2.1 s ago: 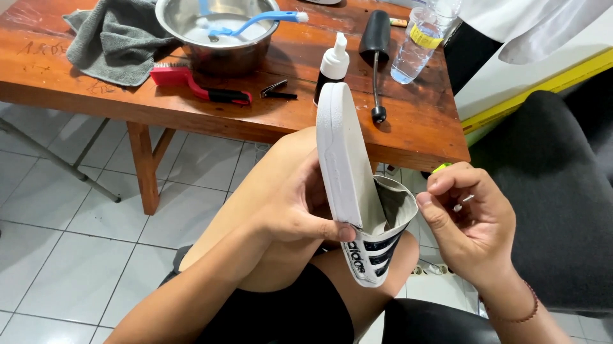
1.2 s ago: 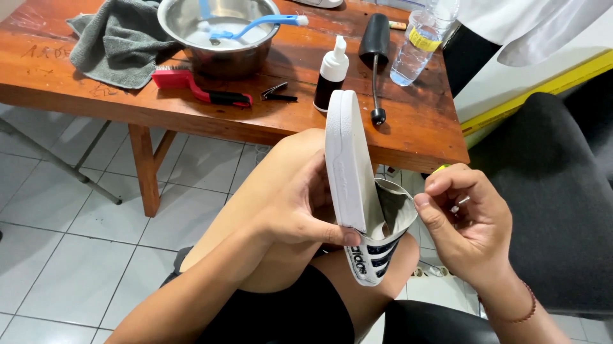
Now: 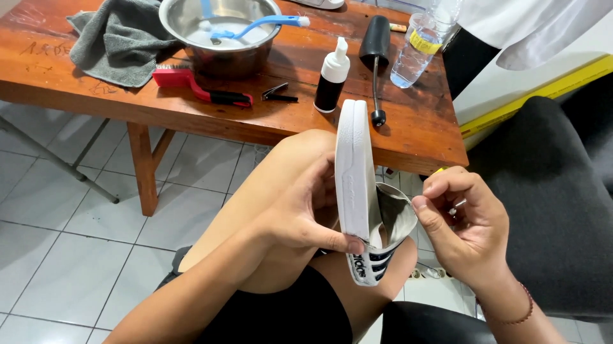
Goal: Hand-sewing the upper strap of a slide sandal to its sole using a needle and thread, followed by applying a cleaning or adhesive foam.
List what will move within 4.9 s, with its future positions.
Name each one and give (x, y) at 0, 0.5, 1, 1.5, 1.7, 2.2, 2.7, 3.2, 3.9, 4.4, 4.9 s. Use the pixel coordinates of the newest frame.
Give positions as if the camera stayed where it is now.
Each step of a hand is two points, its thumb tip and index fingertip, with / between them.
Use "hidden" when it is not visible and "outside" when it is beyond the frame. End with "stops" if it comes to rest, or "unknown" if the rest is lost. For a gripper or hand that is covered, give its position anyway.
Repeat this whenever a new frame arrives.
white slide sandal with dark stripes: (364, 196) (364, 198) (376, 203) (389, 212) (395, 216) (402, 227) (402, 230) (400, 233) (397, 247) (398, 248) (401, 238)
thin metal hooked pick tool: (456, 207) (456, 207) (457, 207) (471, 232) (464, 237) (503, 220) (501, 202) (503, 194) (485, 203) (485, 204) (495, 202)
left hand: (356, 251)/(361, 174) (356, 252)/(362, 171) (364, 264)/(368, 169) (379, 272)/(374, 178) (386, 272)/(369, 179) (383, 249)/(374, 192) (370, 221)/(371, 202) (360, 207)/(366, 191) (326, 170)/(340, 165) (278, 133)/(331, 131) (294, 143)/(322, 124)
right hand: (417, 201)/(430, 197) (416, 201)/(429, 197) (416, 200)/(429, 197) (439, 220)/(445, 194) (410, 229)/(453, 188) (455, 206)/(480, 171) (461, 211)/(476, 170) (479, 197)/(485, 159) (478, 193)/(470, 162) (481, 196)/(475, 162) (489, 193)/(487, 158)

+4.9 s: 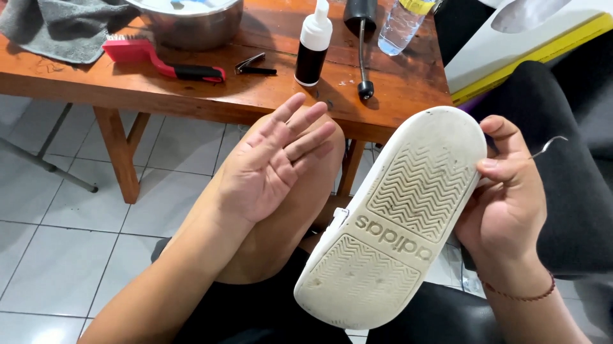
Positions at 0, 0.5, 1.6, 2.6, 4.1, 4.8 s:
white slide sandal with dark stripes: (393, 220) (406, 202) (410, 180) (409, 159) (312, 173) (325, 178)
thin metal hooked pick tool: (492, 179) (518, 173) (525, 167) (512, 164) (440, 249) (440, 243)
left hand: (272, 122)/(304, 99) (306, 175)/(334, 133) (264, 155)/(333, 122) (311, 198)/(322, 133) (277, 174)/(301, 142) (295, 184)/(321, 132)
right hand: (486, 169)/(485, 131) (522, 158)/(520, 129) (534, 147)/(526, 129) (527, 150)/(520, 141) (407, 296)/(390, 251) (428, 268)/(391, 226)

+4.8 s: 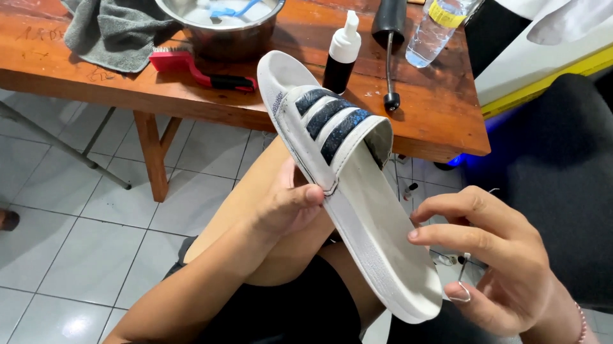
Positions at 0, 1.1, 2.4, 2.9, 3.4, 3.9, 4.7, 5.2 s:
white slide sandal with dark stripes: (349, 186) (387, 226) (392, 227) (391, 227) (390, 226) (380, 215) (360, 226) (354, 230)
thin metal hooked pick tool: (466, 258) (489, 215) (491, 217) (489, 217) (488, 217) (493, 219) (505, 209) (489, 201)
left hand: (320, 191)/(347, 142) (389, 250)/(377, 190) (399, 248)/(395, 187) (397, 248)/(394, 187) (396, 248)/(389, 189) (363, 238)/(388, 184) (332, 205)/(387, 188) (327, 216)/(380, 210)
right hand: (452, 283)/(414, 238) (434, 189)/(442, 198) (436, 189)/(443, 196) (436, 188)/(441, 196) (434, 188)/(440, 195) (434, 192)/(439, 190) (499, 212)/(460, 194) (480, 199)/(451, 194)

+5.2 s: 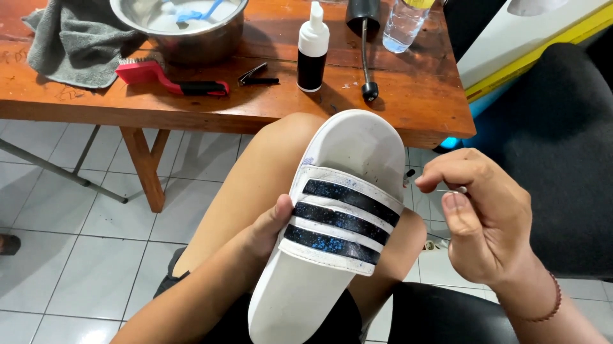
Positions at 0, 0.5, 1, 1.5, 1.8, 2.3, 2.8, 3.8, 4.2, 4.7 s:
white slide sandal with dark stripes: (329, 232) (336, 241) (340, 249) (347, 256) (361, 256) (393, 260) (373, 224) (268, 219) (301, 203) (256, 152)
thin metal hooked pick tool: (461, 191) (464, 196) (474, 198) (478, 204) (485, 209) (506, 216) (464, 183) (318, 233) (382, 152) hidden
left hand: (297, 222)/(356, 207) (301, 235)/(365, 224) (305, 253)/(368, 237) (327, 272)/(378, 231) (352, 297)/(392, 197) (373, 330)/(379, 188) (371, 281)/(338, 165) (274, 269)/(245, 170) (305, 202)/(333, 178) (228, 115)/(275, 131)
right hand: (452, 190)/(424, 186) (424, 189)/(429, 169) (417, 183)/(435, 165) (422, 188)/(436, 170) (423, 219)/(442, 178) (524, 272)/(451, 186) (485, 191)/(454, 178) (395, 206)/(377, 202) (415, 185)/(403, 168) (423, 92)/(418, 71)

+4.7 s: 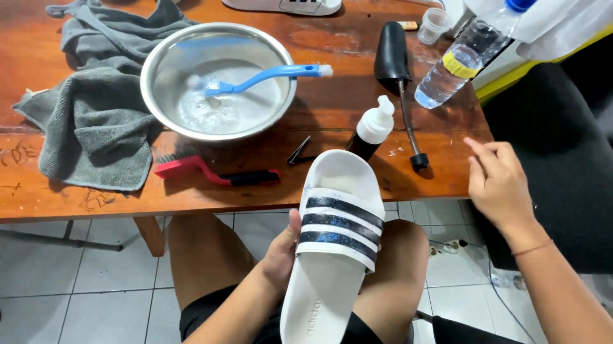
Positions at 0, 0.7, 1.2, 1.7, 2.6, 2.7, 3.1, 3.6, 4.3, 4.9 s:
white slide sandal with dark stripes: (332, 250) (301, 232) (300, 233) (321, 228) (293, 201) (294, 192) (314, 193) (361, 192) (393, 174) (374, 202)
black foam bottle with white pump: (371, 132) (374, 133) (379, 133) (440, 255) (402, 289) (398, 297) (387, 284) (364, 296) (415, 282) (417, 286)
left hand: (295, 209)/(346, 222) (260, 169)/(331, 192) (258, 167)/(334, 199) (284, 165)/(344, 189) (242, 157)/(314, 158) (240, 155)/(306, 153) (260, 172)/(323, 158) (330, 244)/(327, 151) (355, 244)/(358, 200) (343, 224)/(358, 213)
right hand: (475, 159)/(468, 137) (393, 129)/(430, 95) (370, 139)/(389, 128) (435, 267)/(445, 235) (393, 294)/(396, 277) (375, 306)/(391, 283) (351, 290)/(369, 271) (381, 280)/(353, 250) (387, 274)/(408, 265) (390, 287)/(410, 273)

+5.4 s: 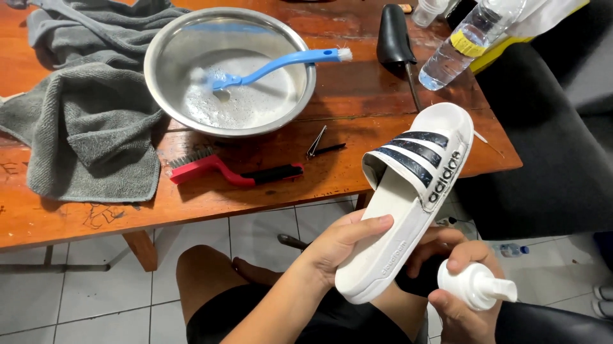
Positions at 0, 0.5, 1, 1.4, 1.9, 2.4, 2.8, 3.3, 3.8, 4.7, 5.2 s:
white slide sandal with dark stripes: (408, 201) (403, 201) (405, 201) (395, 173) (418, 111) (407, 3) (380, 12) outside outside hidden hidden
white slide sandal with dark stripes: hidden hidden hidden hidden outside outside outside outside outside (497, 327) (463, 306)
black foam bottle with white pump: (458, 281) (451, 281) (454, 280) (458, 249) (464, 181) (428, 65) (406, 56) (361, 25) (519, 9) (558, 304) (577, 217)
left hand: (391, 221)/(403, 224) (386, 219)/(407, 225) (388, 219)/(404, 229) (376, 199)/(384, 184) (399, 126)/(373, 104) outside outside outside unknown
right hand: (433, 292)/(450, 270) (427, 296)/(444, 272) (427, 289)/(447, 270) (419, 251)/(438, 234) (433, 169)/(454, 160) (402, 51)/(420, 41) (385, 39)/(398, 32) outside/(354, 4) outside (518, 300)/(533, 284) (521, 236)/(536, 226)

